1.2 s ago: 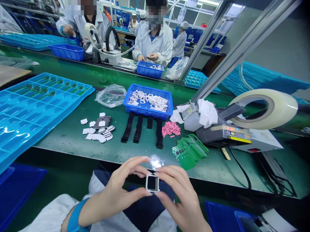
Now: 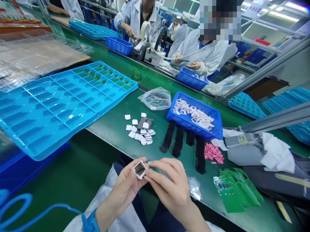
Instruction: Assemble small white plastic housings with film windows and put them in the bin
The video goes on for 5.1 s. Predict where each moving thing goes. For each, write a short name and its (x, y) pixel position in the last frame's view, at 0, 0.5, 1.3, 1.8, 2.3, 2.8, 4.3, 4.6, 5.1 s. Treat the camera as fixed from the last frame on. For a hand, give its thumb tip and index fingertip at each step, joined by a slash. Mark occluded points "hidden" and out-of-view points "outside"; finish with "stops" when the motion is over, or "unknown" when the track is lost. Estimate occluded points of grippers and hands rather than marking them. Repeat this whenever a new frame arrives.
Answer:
white plastic housing with dark window: (140, 169) (134, 170) (141, 177) outside outside outside hidden outside outside
small white square film piece: hidden hidden (157, 155) (192, 208) outside outside outside outside outside
left hand: (135, 165)/(142, 158) (130, 167)/(138, 161) (139, 176)/(145, 168) outside/(196, 227) outside outside unknown
right hand: (152, 173)/(147, 173) (145, 166)/(143, 166) (159, 154)/(156, 150) (193, 202)/(194, 205) outside/(217, 228) outside outside outside outside

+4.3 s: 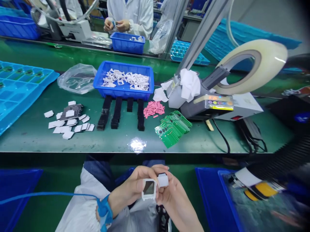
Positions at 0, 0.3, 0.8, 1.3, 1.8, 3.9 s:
white plastic housing with dark window: hidden (169, 186) (224, 206) (189, 184) (215, 197) (140, 190)
small white square film piece: (163, 180) (203, 184) (224, 199) (214, 190) (218, 193) (150, 193)
right hand: (170, 178)/(153, 173) (209, 188)/(194, 176) (225, 199)/(215, 189) (218, 193)/(207, 183) (219, 195)/(211, 186) (154, 204)/(148, 197)

